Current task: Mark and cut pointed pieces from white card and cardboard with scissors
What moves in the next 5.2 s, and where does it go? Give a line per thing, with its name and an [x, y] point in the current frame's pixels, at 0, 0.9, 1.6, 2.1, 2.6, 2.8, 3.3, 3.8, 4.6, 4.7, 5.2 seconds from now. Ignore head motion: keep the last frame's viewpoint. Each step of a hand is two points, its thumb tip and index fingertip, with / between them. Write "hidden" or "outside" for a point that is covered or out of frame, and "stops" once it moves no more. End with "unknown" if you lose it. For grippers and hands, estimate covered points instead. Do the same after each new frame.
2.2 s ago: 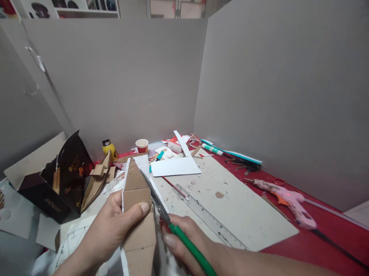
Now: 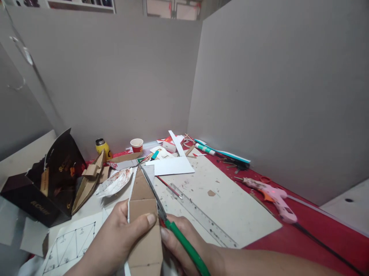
pointed brown cardboard piece backed with white card: [144, 228] [151, 260] [128, 185] [146, 198] [158, 216] [160, 215] [161, 213] [161, 214] [157, 212] [156, 211] [151, 199]
scissors with green and orange handles: [167, 222] [177, 188] [185, 167] [188, 164] [170, 179] [173, 178] [175, 178] [178, 181] [170, 181] stops
left hand: [159, 212]/[157, 211] outside/[164, 273] [146, 190]/[153, 193] [156, 204]/[154, 225] [162, 213]/[166, 222] [160, 202]/[164, 203] [162, 205]/[165, 201] [164, 212]/[165, 199] [159, 206]/[162, 196] [157, 204]/[160, 195] [152, 200]/[153, 188]
right hand: [163, 229]/[142, 233] [170, 220]/[175, 207] [164, 175]/[169, 175] [168, 181]/[174, 183] [158, 199]/[166, 196] [161, 199]/[166, 196] [160, 197]/[166, 195] [162, 198]/[167, 196] [174, 186]/[177, 185] [172, 182]/[177, 182] [153, 221]/[164, 221]

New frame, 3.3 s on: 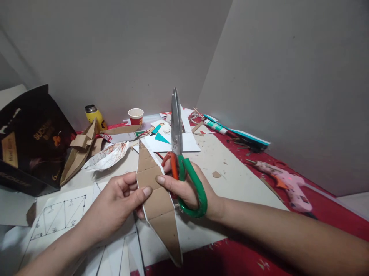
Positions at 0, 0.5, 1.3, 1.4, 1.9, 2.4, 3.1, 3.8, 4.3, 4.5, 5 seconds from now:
pointed brown cardboard piece backed with white card: [157, 198] [157, 197] [152, 196] [151, 194] [145, 180] [146, 178] [140, 195] [140, 201] [138, 205] [139, 206] [140, 197]
scissors with green and orange handles: [179, 156] [182, 160] [169, 158] [168, 160] stops
left hand: [160, 189]/[163, 183] [160, 197]/[163, 180] [155, 190]/[160, 176] [152, 187]/[158, 175] [146, 181]/[149, 166] [147, 181]/[149, 165] [128, 162]/[134, 170] [130, 168]/[134, 168] [131, 174]/[119, 156] [128, 178]/[122, 161] [135, 178]/[134, 159]
right hand: [157, 178]/[165, 176] [159, 179]/[166, 176] [173, 164]/[177, 163] [172, 160]/[177, 160] [146, 211]/[160, 205] [146, 204]/[163, 206] [144, 223]/[158, 217] [142, 236]/[152, 226] [139, 238]/[151, 232] [139, 243]/[151, 233] [140, 235]/[153, 232]

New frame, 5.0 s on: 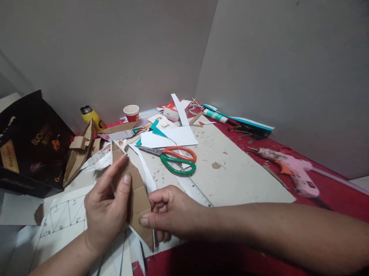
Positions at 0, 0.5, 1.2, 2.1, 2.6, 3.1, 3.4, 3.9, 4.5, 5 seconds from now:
pointed brown cardboard piece backed with white card: [134, 193] [127, 195] [115, 201] [83, 209] [93, 210] [98, 210] [99, 210] [102, 209] [105, 207] [116, 207]
scissors with green and orange handles: [167, 155] [167, 155] [170, 150] [150, 192] [150, 193] [151, 195] [152, 196] [150, 198] [147, 201] [149, 198]
left hand: [129, 175]/[125, 157] [118, 164]/[112, 148] [102, 174]/[92, 154] [67, 176]/[50, 156] [79, 177]/[67, 157] [84, 177]/[76, 161] [84, 177]/[77, 160] [86, 177]/[81, 161] [90, 177]/[86, 163] [101, 182]/[99, 166]
right hand: [135, 229]/[150, 225] [186, 160]/[183, 155] [184, 158]/[179, 154] [155, 227]/[156, 204] [158, 225]/[161, 203] [156, 228]/[162, 206] [150, 219]/[162, 204] [153, 220]/[154, 213] [146, 219]/[149, 214] [148, 215]/[146, 210]

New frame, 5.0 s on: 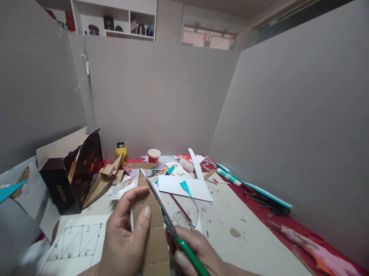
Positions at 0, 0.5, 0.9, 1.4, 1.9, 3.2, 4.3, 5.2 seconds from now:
pointed brown cardboard piece backed with white card: [153, 232] [154, 232] [156, 235] [156, 235] [156, 238] [154, 248] [129, 183] [124, 178]
scissors with green and orange handles: [175, 238] [174, 237] [174, 237] [174, 235] [176, 235] [192, 182] [189, 186] [210, 261]
left hand: [146, 206]/[144, 192] [146, 205]/[144, 189] [148, 209]/[147, 192] [148, 208]/[147, 192] [150, 212]/[150, 194] [165, 207]/[168, 195] [152, 190]/[148, 203] [149, 192]/[139, 220]
right hand: [175, 255]/[166, 255] [175, 252]/[169, 258] [172, 251]/[165, 255] [174, 249]/[164, 251] [175, 249]/[168, 256] [179, 208]/[187, 196] [165, 198]/[174, 196] outside

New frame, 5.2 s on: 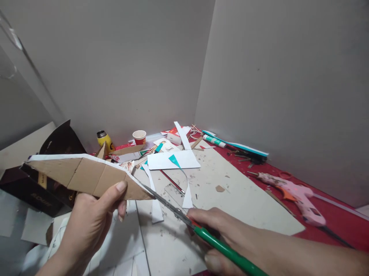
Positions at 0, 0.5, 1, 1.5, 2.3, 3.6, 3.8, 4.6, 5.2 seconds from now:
pointed brown cardboard piece backed with white card: [91, 176] [93, 175] [97, 176] [97, 176] [96, 177] [104, 182] [105, 184] [104, 188] [115, 190]
scissors with green and orange handles: [193, 227] [192, 225] [192, 226] [193, 227] [194, 226] [188, 228] [184, 226] [185, 232] [190, 229]
left hand: [125, 181]/[117, 213] [126, 179]/[117, 206] [128, 181]/[120, 211] [126, 182]/[120, 212] [127, 182]/[122, 213] [132, 185]/[129, 221] [134, 188]/[131, 224] [135, 189]/[134, 228] [139, 194]/[133, 234]
right hand: [200, 264]/[194, 250] [200, 263]/[192, 246] [199, 263]/[193, 245] [197, 258]/[192, 241] [192, 247]/[208, 243] [188, 250]/[193, 246] [185, 252]/[187, 242] [183, 251]/[186, 244] [189, 251]/[190, 242]

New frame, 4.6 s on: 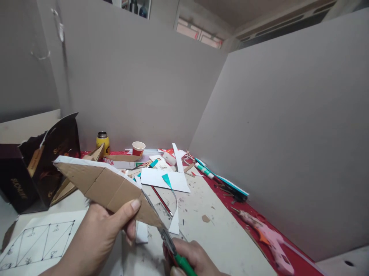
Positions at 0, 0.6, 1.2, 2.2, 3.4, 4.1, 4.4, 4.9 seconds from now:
pointed brown cardboard piece backed with white card: [107, 189] [118, 193] [126, 199] [134, 209] [136, 212] [140, 217] [138, 214] [141, 221]
scissors with green and orange handles: [175, 255] [179, 254] [183, 257] [179, 257] [177, 254] [176, 252] [179, 251] [177, 212]
left hand: [138, 197]/[128, 240] [142, 203]/[126, 246] [149, 214]/[126, 250] [158, 224]/[135, 252] [158, 229]/[140, 258] [165, 240]/[149, 263] [159, 232]/[144, 252] [156, 239]/[156, 243]
right hand: [174, 275]/[171, 270] outside/[175, 270] outside/[179, 269] outside/[172, 271] [175, 271]/[171, 270] [173, 272]/[165, 271] outside/[173, 265] [158, 239]/[162, 231]

